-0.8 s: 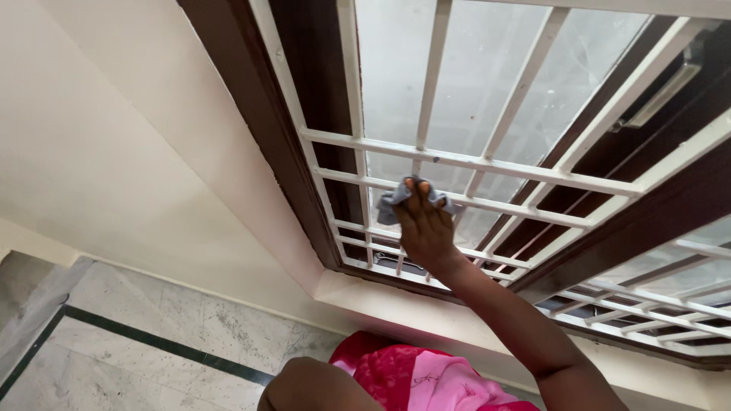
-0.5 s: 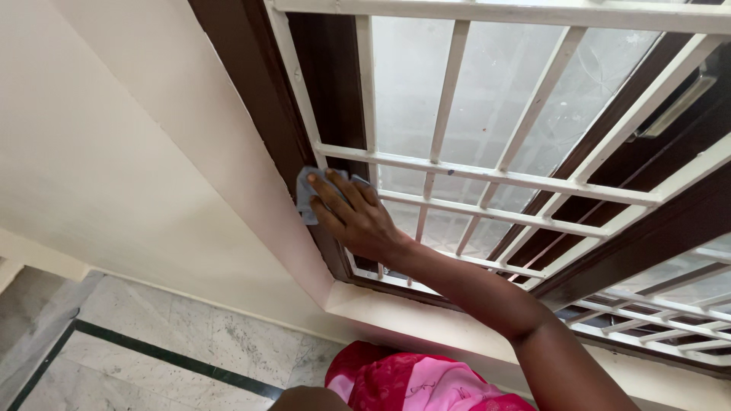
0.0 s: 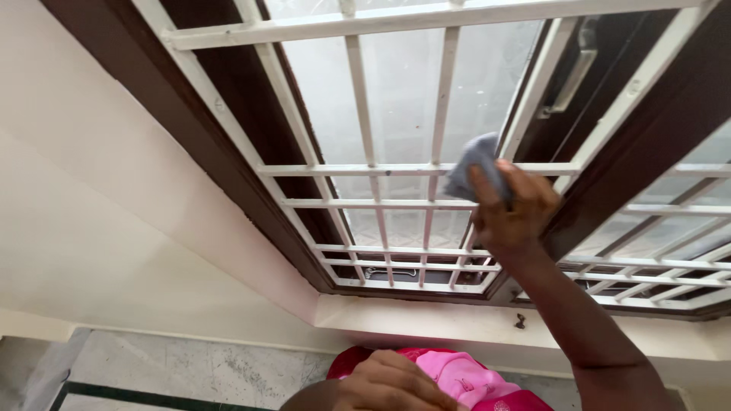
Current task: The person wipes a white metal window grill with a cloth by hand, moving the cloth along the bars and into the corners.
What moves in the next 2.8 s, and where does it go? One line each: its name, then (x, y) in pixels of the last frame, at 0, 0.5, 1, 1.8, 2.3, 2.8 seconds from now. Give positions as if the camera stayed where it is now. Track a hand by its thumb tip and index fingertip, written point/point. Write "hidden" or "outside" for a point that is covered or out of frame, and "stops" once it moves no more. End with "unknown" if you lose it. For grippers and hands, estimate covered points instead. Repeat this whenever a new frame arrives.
grey-blue cloth: (476, 168) (574, 189) (483, 298) (524, 237) (595, 220) (585, 280)
left hand: outside (543, 238)/(561, 210) (462, 322)/(468, 300) (512, 241)/(531, 220) (546, 221)/(527, 206) (526, 252)/(562, 247)
right hand: (479, 184)/(472, 169) (558, 228)/(557, 215) (481, 318)/(470, 303) (531, 246)/(527, 222) (586, 219)/(640, 198) (622, 257)/(613, 252)

